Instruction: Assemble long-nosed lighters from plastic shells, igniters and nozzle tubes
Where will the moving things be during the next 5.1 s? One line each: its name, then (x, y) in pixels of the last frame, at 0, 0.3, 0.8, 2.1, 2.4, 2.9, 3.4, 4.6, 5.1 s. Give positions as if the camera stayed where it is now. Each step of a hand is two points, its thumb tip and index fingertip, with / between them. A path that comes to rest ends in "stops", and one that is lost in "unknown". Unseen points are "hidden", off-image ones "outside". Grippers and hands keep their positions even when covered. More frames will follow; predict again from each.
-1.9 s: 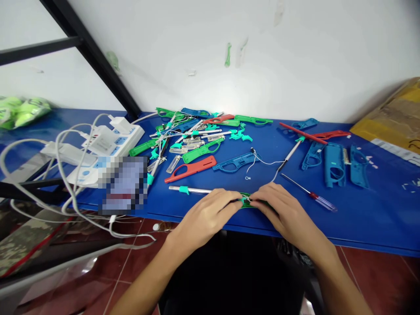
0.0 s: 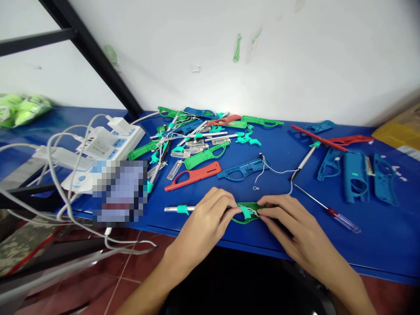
green lighter body with metal nozzle tube: (244, 212) (242, 211) (243, 209) (241, 209) (242, 212) (243, 214) (242, 209) (246, 201) (246, 201)
clear lighter gas tank: (220, 141) (220, 141) (220, 141) (220, 141) (220, 141) (220, 141) (220, 141) (217, 155) (235, 214)
left hand: (240, 209)/(239, 211) (237, 207)/(241, 211) (238, 205)/(238, 208) (235, 219)/(240, 202) (234, 220)/(238, 209) (234, 218)/(237, 209) (235, 217)/(237, 209) (215, 201)/(211, 181) (238, 214)/(245, 213)
right hand: (264, 218)/(256, 214) (265, 217)/(253, 212) (267, 215)/(253, 210) (261, 219)/(247, 207) (265, 219)/(246, 208) (263, 220)/(246, 207) (261, 218)/(248, 201) (224, 161)/(217, 153) (321, 218)/(317, 205)

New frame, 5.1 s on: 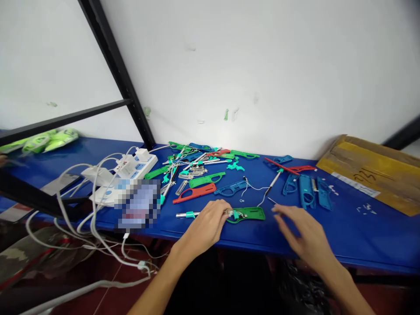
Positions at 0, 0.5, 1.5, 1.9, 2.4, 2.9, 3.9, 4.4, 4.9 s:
clear lighter gas tank: (227, 213) (229, 220) (227, 220) (228, 220) (226, 214) (235, 218) stops
small white plastic valve lever: hidden hidden hidden hidden (336, 192) (252, 219) (244, 222) stops
left hand: (229, 212)/(234, 212) (242, 229)/(235, 225) (246, 247)/(234, 224) (243, 236)/(235, 224) (237, 219)/(235, 211) (243, 223)/(239, 217) (241, 220)/(245, 223) stops

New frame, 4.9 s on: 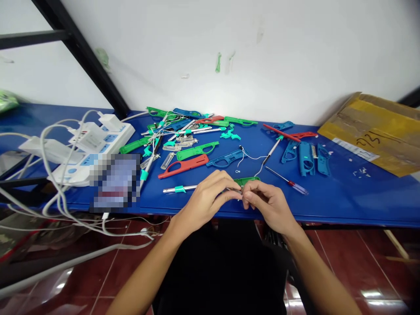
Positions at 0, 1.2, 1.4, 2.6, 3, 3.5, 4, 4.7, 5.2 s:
green lighter body with metal nozzle tube: (231, 186) (231, 186) (231, 186) (231, 186) (232, 186) (234, 189) (238, 189) (242, 186) (237, 184)
clear lighter gas tank: (234, 190) (232, 186) (231, 188) (261, 176) (252, 181) (254, 186) stops
small white plastic valve lever: (242, 193) (240, 190) (240, 192) (267, 172) (245, 182) (246, 185) hidden hidden hidden
left hand: (240, 194)/(242, 195) (239, 190)/(239, 189) (238, 189)/(240, 189) (226, 182)/(229, 166) (238, 178)/(235, 180) (235, 179)/(231, 181) (235, 186)/(232, 188) stops
right hand: (243, 191)/(244, 201) (241, 187)/(240, 197) (244, 188)/(241, 193) (261, 181)/(252, 171) (250, 186)/(246, 181) (251, 188)/(245, 185) (250, 189)/(246, 186) stops

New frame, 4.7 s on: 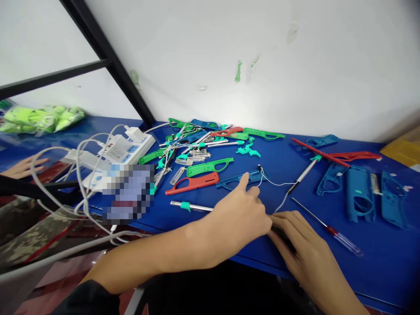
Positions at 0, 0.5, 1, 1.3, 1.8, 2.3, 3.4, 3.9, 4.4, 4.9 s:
green lighter body with metal nozzle tube: (255, 220) (250, 216) (248, 222) (248, 223) (246, 223) (246, 222) (245, 224) (246, 224) (244, 227) (243, 223)
clear lighter gas tank: (278, 229) (274, 227) (273, 225) (272, 224) (269, 221) (269, 220) (268, 223) (268, 224) (269, 231) (267, 226)
left hand: (250, 223)/(245, 227) (247, 220)/(246, 221) (248, 214)/(243, 218) (251, 214)/(246, 219) (250, 214)/(245, 219) (248, 213)/(246, 218) (253, 217)/(248, 221) (253, 217)/(247, 218) (246, 240)/(248, 222) (245, 240)/(247, 221)
right hand: (268, 228)/(262, 221) (267, 229)/(264, 221) (268, 227)/(262, 218) (268, 228)/(261, 217) (270, 228)/(260, 215) (272, 226)/(259, 213) (270, 227)/(257, 218) (270, 229)/(257, 217) (268, 236)/(257, 222) (278, 235)/(258, 217)

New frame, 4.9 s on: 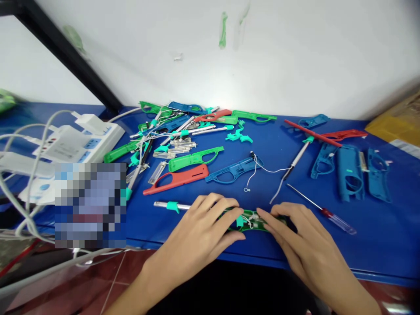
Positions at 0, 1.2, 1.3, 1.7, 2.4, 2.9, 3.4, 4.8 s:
green lighter cover shell: (194, 159) (194, 159) (194, 159) (194, 159) (194, 159) (194, 159) (227, 243) (260, 216)
clear lighter gas tank: (266, 220) (269, 220) (268, 219) hidden hidden (270, 229) hidden hidden
left hand: (244, 237)/(244, 216) (242, 232)/(256, 217) (242, 232)/(254, 216) (225, 238)/(231, 203) (219, 238)/(225, 212) (218, 241)/(221, 213) (213, 264)/(183, 214) (219, 217)/(224, 205)
right hand: (276, 226)/(256, 210) (268, 230)/(255, 220) (268, 233)/(253, 218) (281, 232)/(254, 214) (250, 251)/(237, 224) (203, 159)/(193, 152) (199, 282)/(198, 234) (280, 225)/(275, 199)

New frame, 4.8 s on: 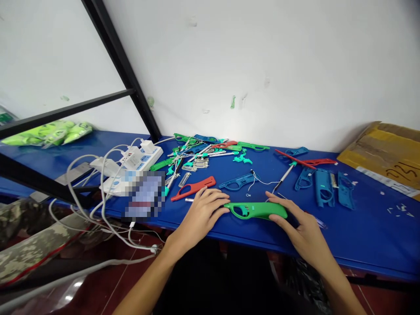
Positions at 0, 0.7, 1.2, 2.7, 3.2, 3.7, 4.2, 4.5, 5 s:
green lighter body with metal nozzle tube: (241, 211) (241, 213) (242, 214) (239, 213) (242, 211) (242, 210) (249, 209) (244, 207) (231, 212)
green lighter cover shell: (256, 210) (255, 213) (256, 214) (252, 214) (254, 212) (253, 213) (259, 213) (255, 217) (243, 223)
left hand: (228, 209)/(231, 202) (229, 208)/(232, 204) (229, 209)/(233, 203) (229, 209)/(233, 202) (231, 210)/(235, 199) (228, 204)/(237, 203) (215, 208)/(222, 208) (235, 190)/(245, 195) (218, 198)/(230, 178)
right hand: (269, 213)/(266, 199) (263, 222)/(259, 206) (263, 220)/(258, 207) (263, 222)/(252, 209) (262, 219)/(253, 206) (263, 218)/(253, 208) (269, 221)/(265, 206) (257, 220)/(253, 204) (243, 233)/(248, 250)

